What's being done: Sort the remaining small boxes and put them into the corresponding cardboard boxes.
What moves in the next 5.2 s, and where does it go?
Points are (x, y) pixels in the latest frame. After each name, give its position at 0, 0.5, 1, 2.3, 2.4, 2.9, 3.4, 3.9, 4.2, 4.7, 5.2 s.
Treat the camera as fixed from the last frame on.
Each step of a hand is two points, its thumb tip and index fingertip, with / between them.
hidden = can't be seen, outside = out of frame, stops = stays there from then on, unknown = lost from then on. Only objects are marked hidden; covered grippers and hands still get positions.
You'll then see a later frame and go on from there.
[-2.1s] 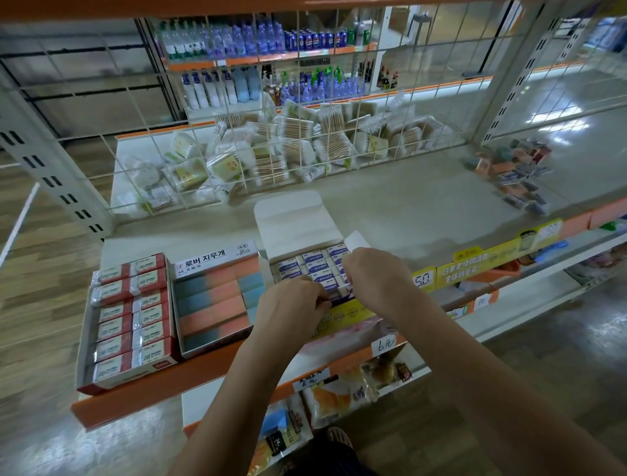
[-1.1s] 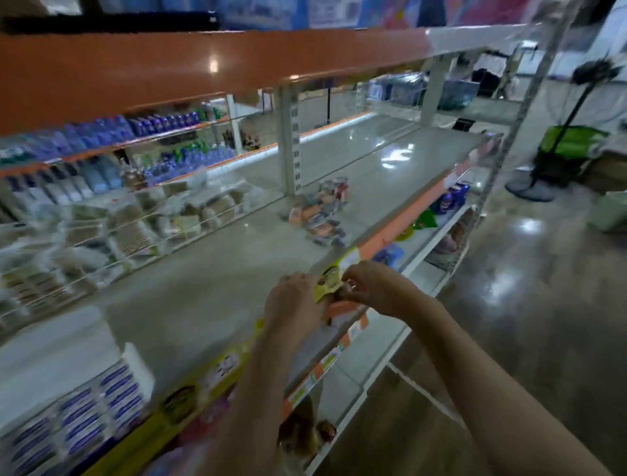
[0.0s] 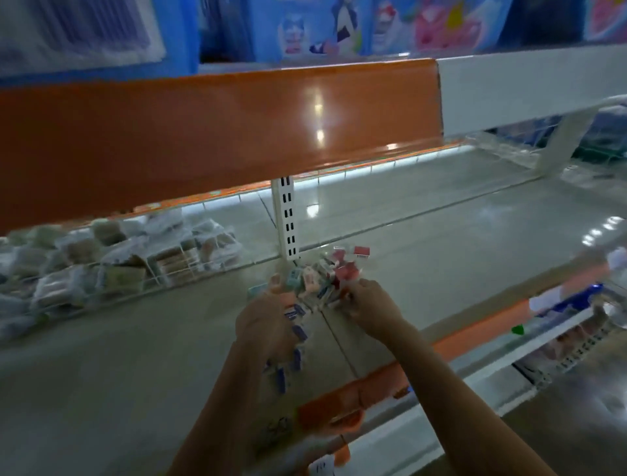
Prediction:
blue-and-white wrapped eraser: hidden (307, 326) (268, 338) outside outside outside outside outside outside outside outside
blue-and-white wrapped eraser: hidden (341, 304) (303, 324) outside outside outside outside outside outside hidden hidden
left hand: (286, 308)/(280, 297) (304, 330)/(298, 298) (267, 331)/(261, 329) outside outside outside outside outside outside outside outside
right hand: (344, 302)/(342, 289) (348, 308)/(346, 299) (308, 318)/(300, 300) outside outside outside outside outside outside outside outside

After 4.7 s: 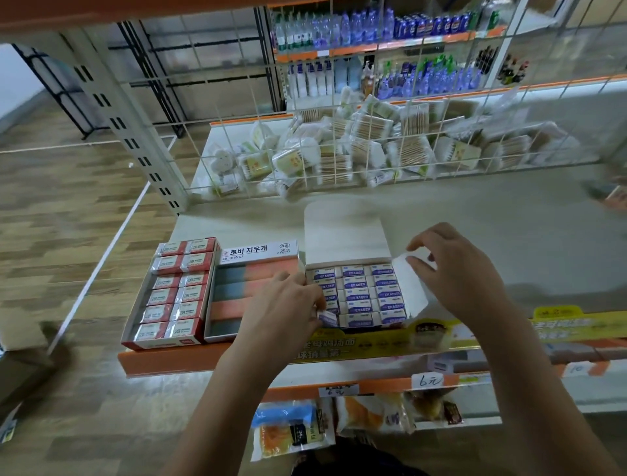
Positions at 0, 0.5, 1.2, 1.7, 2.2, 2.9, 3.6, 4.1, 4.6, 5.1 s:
left hand: (333, 308)/(331, 293) (325, 302)/(330, 296) (328, 300)/(328, 299) (326, 313)/(326, 307) (338, 260)/(335, 264) outside outside outside outside outside
right hand: (408, 254)/(408, 247) (406, 253)/(409, 265) (404, 255)/(405, 265) (406, 254)/(407, 263) (413, 254)/(415, 261) outside outside outside outside outside

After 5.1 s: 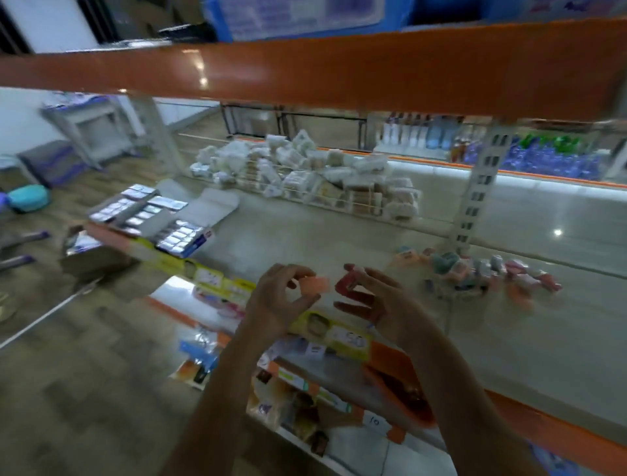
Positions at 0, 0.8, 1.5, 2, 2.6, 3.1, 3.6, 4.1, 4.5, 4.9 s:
orange eraser: (313, 286) (108, 264) (95, 187) (107, 186) (131, 220) (137, 228) (139, 230) (144, 232) hidden hidden
red-and-white wrapped eraser: (347, 285) (126, 249) (116, 190) (127, 193) stops
left hand: (314, 295)/(312, 273) (106, 272)/(97, 255) (89, 193)/(89, 181) (98, 189)/(103, 178) (118, 217)/(133, 211) (128, 219)/(143, 217) (131, 218)/(145, 220) (133, 223)/(144, 227) (155, 202)/(168, 205) (198, 267)/(221, 258)
right hand: (355, 271)/(341, 269) (126, 260)/(122, 248) (117, 196)/(120, 190) (122, 195)/(128, 191) (156, 212)/(162, 207) (160, 215)/(165, 210) (159, 216)/(165, 210) (157, 215)/(162, 209) (170, 215)/(182, 208) (216, 288)/(238, 278)

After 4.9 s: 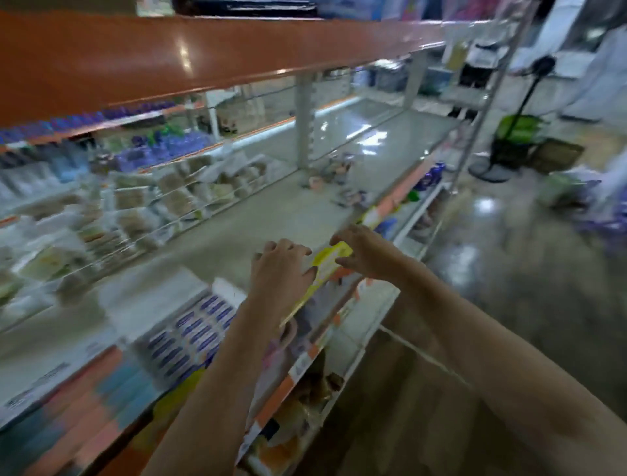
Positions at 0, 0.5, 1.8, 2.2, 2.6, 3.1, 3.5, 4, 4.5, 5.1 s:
light blue eraser: hidden hidden (334, 165) (336, 179) (323, 248) (243, 395) outside outside outside (59, 388)
orange eraser: hidden hidden (355, 159) (354, 164) (328, 232) (246, 353) (75, 444) outside outside hidden
left hand: (315, 265)/(309, 248) (384, 200)/(374, 188) (336, 164)/(331, 163) (332, 180)/(333, 177) (318, 256)/(323, 248) (229, 420)/(225, 388) outside outside outside (62, 387)/(47, 369)
right hand: (337, 260)/(334, 241) (407, 204)/(403, 191) (356, 159)/(354, 159) (356, 165)/(351, 159) (325, 225)/(333, 231) (244, 342)/(250, 350) (69, 423)/(65, 432) (31, 465)/(28, 464) (46, 475)/outside (99, 358)/(106, 353)

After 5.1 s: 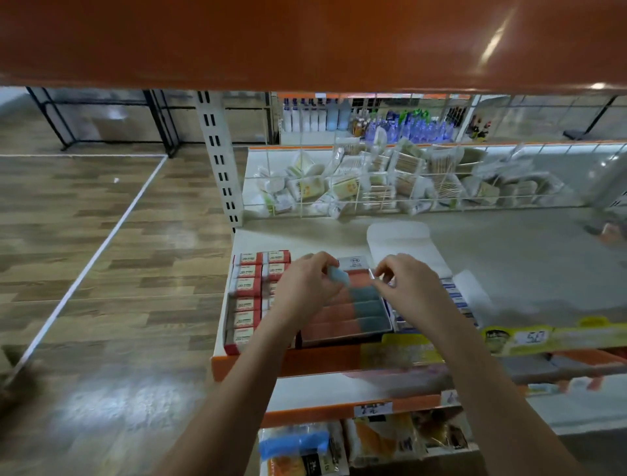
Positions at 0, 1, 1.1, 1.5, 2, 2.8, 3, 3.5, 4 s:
light blue eraser: (338, 276) (357, 279) (358, 279) hidden hidden hidden hidden hidden hidden
left hand: (341, 277)/(337, 260) (364, 275)/(359, 265) (365, 273)/(360, 265) (411, 244)/(407, 244) outside outside outside outside outside
right hand: (370, 275)/(373, 274) (376, 294)/(378, 291) (376, 294)/(378, 290) (421, 284)/(424, 282) outside outside outside outside outside

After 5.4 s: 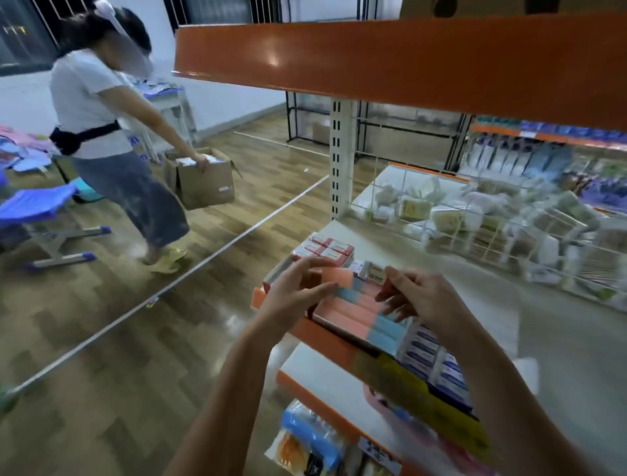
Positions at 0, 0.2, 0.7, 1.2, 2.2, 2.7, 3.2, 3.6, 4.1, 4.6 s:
orange eraser: (337, 278) (314, 258) (296, 238) (296, 243) (380, 292) (385, 294) (376, 287) (376, 287) hidden hidden
red-and-white wrapped eraser: (373, 274) (344, 255) (314, 258) (324, 264) hidden hidden (327, 264) hidden hidden hidden
left hand: (337, 285)/(337, 264) (313, 263)/(316, 245) (290, 243)/(295, 228) (287, 243)/(295, 233) (379, 283)/(384, 272) (383, 277)/(388, 277) (459, 293)/(465, 295) outside outside outside
right hand: (385, 268)/(377, 291) (351, 254)/(347, 267) (324, 257)/(324, 252) (334, 260)/(337, 258) (414, 320)/(425, 324) (416, 326)/(419, 327) (476, 319)/(486, 339) outside outside outside

